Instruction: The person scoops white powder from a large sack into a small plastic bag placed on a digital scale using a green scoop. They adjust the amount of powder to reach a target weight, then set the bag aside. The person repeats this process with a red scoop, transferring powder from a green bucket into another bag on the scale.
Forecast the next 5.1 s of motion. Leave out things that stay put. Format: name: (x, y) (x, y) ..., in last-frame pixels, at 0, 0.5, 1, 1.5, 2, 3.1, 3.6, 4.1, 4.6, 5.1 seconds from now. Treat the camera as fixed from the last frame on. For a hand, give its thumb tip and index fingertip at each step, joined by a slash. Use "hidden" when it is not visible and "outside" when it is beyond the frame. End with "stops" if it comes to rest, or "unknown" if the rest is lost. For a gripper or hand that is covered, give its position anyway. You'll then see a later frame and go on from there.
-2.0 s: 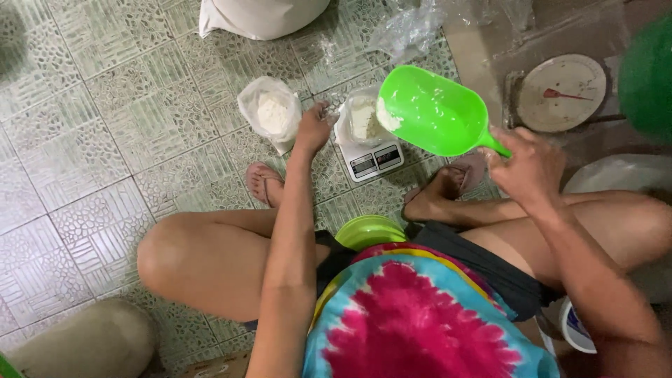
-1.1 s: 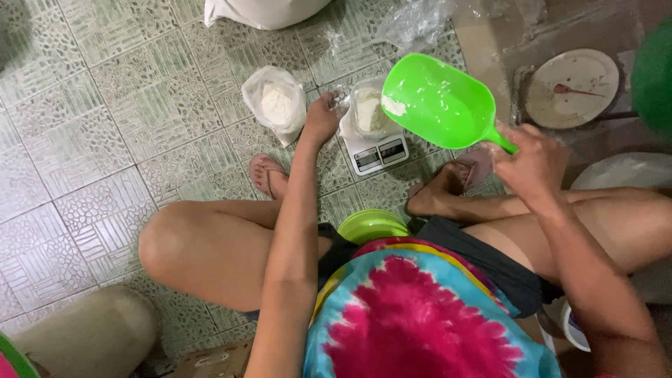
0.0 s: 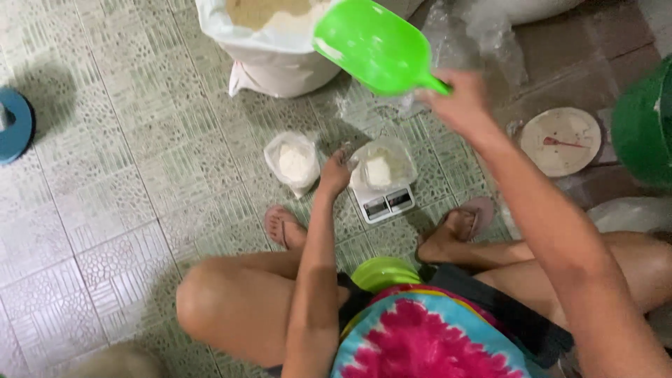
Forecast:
green plastic scoop: (375, 47) (284, 12) stops
small clear bag of powder: (381, 168) (380, 164) (385, 166) (449, 127) (453, 123) stops
small clear bag of powder: (293, 162) (293, 162) (293, 162) (293, 162) (293, 162) (376, 155) (382, 159) stops
left hand: (356, 159)/(346, 152) (354, 154)/(352, 140) (363, 176)/(371, 154) (422, 143)/(432, 117) (339, 144)/(329, 120) (350, 170)/(359, 141) (358, 175)/(366, 148) (377, 172)/(380, 149) (336, 146)/(314, 127) (349, 150)/(329, 134)
right hand: (421, 96)/(426, 80) (343, 65)/(357, 63) (410, 175)/(408, 174) (473, 117)/(470, 117) (393, 115)/(393, 111) (404, 155)/(395, 138) (408, 159)/(400, 141) (401, 161)/(399, 147) (534, 147)/(528, 137) (545, 165)/(540, 157)

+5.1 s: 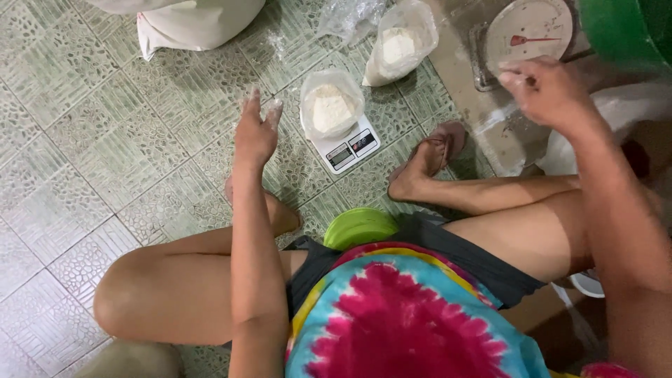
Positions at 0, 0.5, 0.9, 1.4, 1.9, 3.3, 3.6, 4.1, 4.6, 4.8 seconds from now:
red plastic scoop: (630, 169) (630, 169) (633, 162) (653, 136) (671, 155) (663, 122) (440, 119) (373, 111) (382, 114) (382, 112)
small clear bag of powder: (332, 106) (332, 106) (332, 106) (332, 106) (332, 106) (316, 114) (327, 111) (327, 105) stops
left hand: (281, 104)/(256, 89) (259, 115)/(243, 100) (257, 122)/(242, 108) (241, 162)/(229, 146) (247, 143)/(238, 119) (299, 112)/(276, 94) (299, 101)/(288, 94) (303, 89)/(302, 89) (301, 90)/(298, 86) (301, 91)/(295, 88)
right hand: (506, 77)/(501, 67) outside (607, 187)/(595, 203) (624, 130)/(619, 143) (631, 175)/(627, 183) (631, 197)/(655, 184) (468, 166)/(489, 142) (415, 136)/(421, 112) (426, 139)/(435, 109) (427, 137)/(437, 106)

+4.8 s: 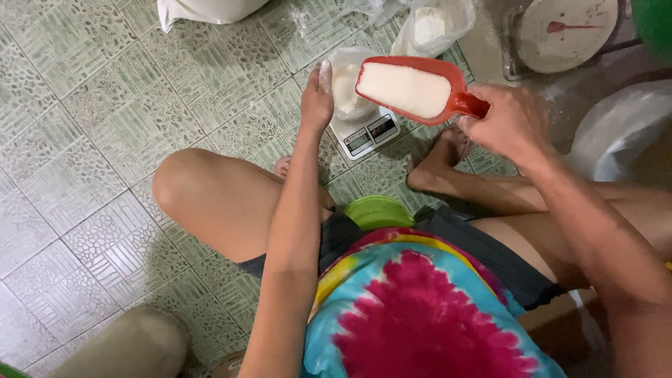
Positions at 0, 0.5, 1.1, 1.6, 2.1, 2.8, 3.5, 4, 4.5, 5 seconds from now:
red plastic scoop: (413, 90) (404, 89) (403, 92) (409, 93) (406, 92) (401, 99) (403, 95) (404, 96) (404, 96) (404, 90)
left hand: (327, 65)/(319, 63) (324, 68)/(319, 66) (320, 72)/(315, 71) (312, 80)/(310, 81) (308, 84)/(307, 85) (318, 83)/(315, 85) (316, 86)/(316, 86) (315, 86)/(313, 87) (316, 87)/(315, 89) (320, 84)/(320, 86)
right hand: (458, 119)/(470, 87) (451, 119)/(457, 88) (449, 119)/(456, 89) (459, 124)/(467, 91) (456, 124)/(463, 90) (447, 128)/(452, 98) (450, 129)/(458, 97) (449, 132)/(459, 97) (447, 126)/(457, 98) (452, 122)/(459, 94)

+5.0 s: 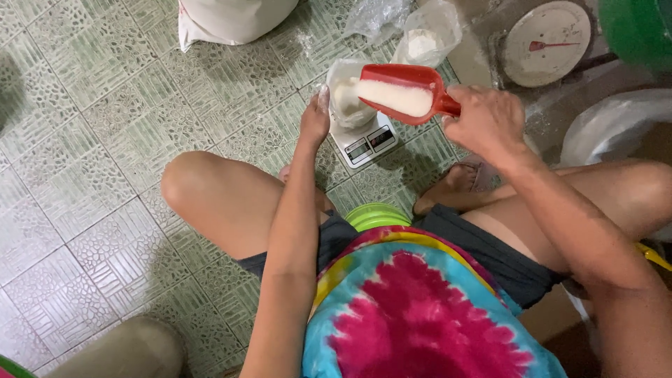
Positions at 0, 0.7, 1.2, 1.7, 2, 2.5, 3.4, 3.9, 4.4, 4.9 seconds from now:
red plastic scoop: (402, 92) (404, 93) (404, 94) (405, 94) (406, 94) (405, 95) (407, 94) (424, 87) outside outside
left hand: (325, 90)/(324, 95) (325, 89)/(324, 93) (325, 89)/(325, 93) (325, 89)/(323, 93) (325, 90)/(323, 94) (326, 90)/(323, 95) (325, 89)/(323, 94) (323, 93)/(319, 93) (333, 106)/(331, 93) (332, 104)/(331, 90)
right hand: (447, 120)/(452, 96) (445, 123)/(452, 96) (445, 123)/(454, 95) (447, 126)/(454, 98) (448, 126)/(453, 98) (447, 125)/(454, 98) (449, 126)/(456, 96) (468, 126)/(478, 95) outside outside

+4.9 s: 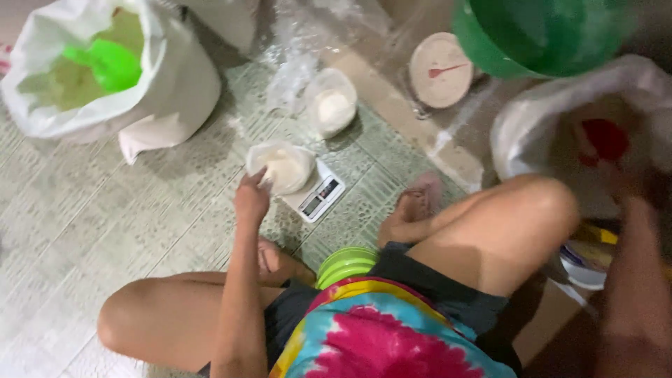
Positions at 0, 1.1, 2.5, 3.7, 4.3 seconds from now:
red plastic scoop: (603, 142) hidden (523, 146) hidden hidden
small clear bag of powder: (331, 104) (331, 104) (293, 135) (275, 169) (275, 169)
small clear bag of powder: (280, 168) (191, 179) (183, 184) stops
left hand: (268, 181)/(265, 168) (176, 206)/(173, 182) (276, 163)/(277, 129) (236, 182)/(229, 161) (140, 228)/(132, 224)
right hand: (605, 157)/(627, 163) (215, 170)/(228, 177) (315, 125)/(314, 115) (308, 154)/(315, 136) (548, 125)/(548, 114)

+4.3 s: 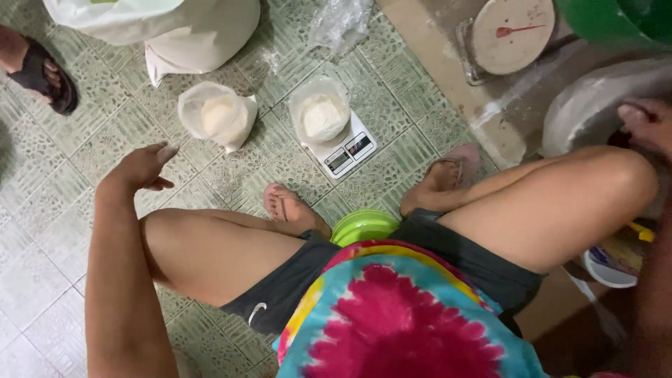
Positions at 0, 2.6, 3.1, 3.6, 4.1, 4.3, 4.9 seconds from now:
red plastic scoop: hidden outside outside (648, 153) outside outside (550, 63)
right hand: (622, 110)/(623, 97) outside (651, 160)/(635, 128) (607, 184)/(609, 188) (628, 210)/(639, 207) (668, 209)/outside (542, 163)/(565, 133)

